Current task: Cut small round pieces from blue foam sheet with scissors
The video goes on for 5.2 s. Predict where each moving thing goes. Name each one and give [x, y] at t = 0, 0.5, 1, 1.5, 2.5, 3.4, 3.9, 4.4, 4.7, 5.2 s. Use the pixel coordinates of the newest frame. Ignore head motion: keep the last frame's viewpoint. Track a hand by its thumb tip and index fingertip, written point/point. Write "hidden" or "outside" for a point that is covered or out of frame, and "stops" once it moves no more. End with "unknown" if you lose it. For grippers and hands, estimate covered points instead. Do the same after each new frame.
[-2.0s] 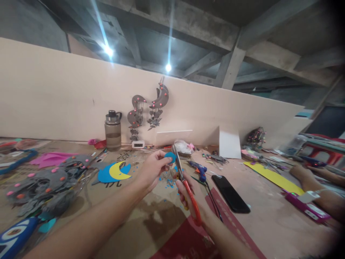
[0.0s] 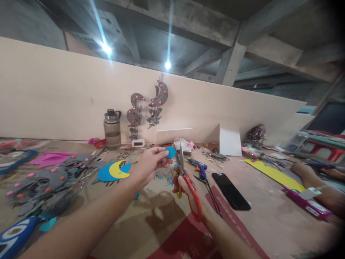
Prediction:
small blue foam piece: [170, 153] [170, 153] [170, 154] [171, 155] [171, 155] [173, 156] stops
left hand: [172, 152]/[168, 153] [172, 153]/[167, 155] [173, 154]/[167, 156] [173, 154]/[167, 157] [172, 153]/[167, 154] [175, 158]/[169, 157] [175, 159]/[169, 159] [178, 161]/[173, 163] stops

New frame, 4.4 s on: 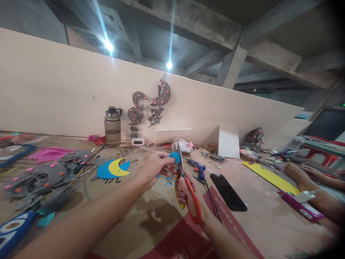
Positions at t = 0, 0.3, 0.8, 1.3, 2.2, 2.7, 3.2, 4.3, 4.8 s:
small blue foam piece: [175, 158] [175, 158] [175, 158] [169, 151] [170, 156] [170, 156] [169, 156] [172, 157] [173, 158]
left hand: [179, 160]/[173, 163] [178, 160]/[173, 163] [178, 160]/[172, 163] [171, 153]/[166, 151] [171, 155]/[165, 157] [170, 156]/[165, 157] [171, 155]/[166, 156] [174, 157]/[168, 160] [175, 158]/[168, 160]

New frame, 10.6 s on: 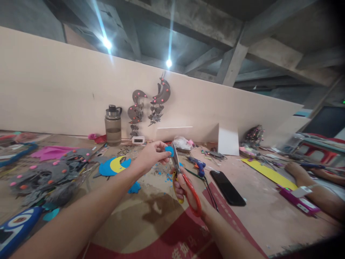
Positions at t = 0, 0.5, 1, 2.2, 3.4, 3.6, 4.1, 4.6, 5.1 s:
left hand: [173, 154]/[169, 151] [174, 154]/[169, 152] [174, 153]/[169, 151] [175, 152]/[169, 155] [176, 156]/[172, 158] [174, 153]/[168, 154] stops

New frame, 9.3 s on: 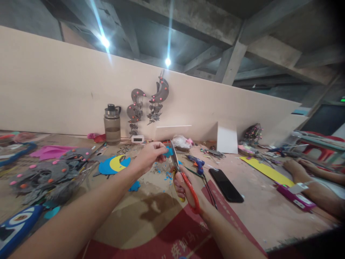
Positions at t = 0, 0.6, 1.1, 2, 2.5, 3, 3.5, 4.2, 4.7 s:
small blue foam piece: [169, 152] [171, 152] [172, 153] [168, 153] [169, 149] [170, 148] [170, 172] [159, 184] [159, 184]
left hand: [171, 150]/[165, 153] [172, 152]/[166, 156] [173, 153]/[168, 157] [169, 153]/[163, 153] [171, 151]/[164, 152] [173, 151]/[168, 149] [170, 171]/[172, 169] [161, 175]/[158, 176] [138, 171]/[136, 174]
right hand: [174, 172]/[175, 175] [175, 172]/[178, 175] [176, 170]/[177, 173] [175, 171]/[175, 175] [181, 166]/[181, 175] [179, 167]/[180, 173] [178, 170]/[180, 167] [181, 177]/[183, 170] [179, 176]/[182, 170]

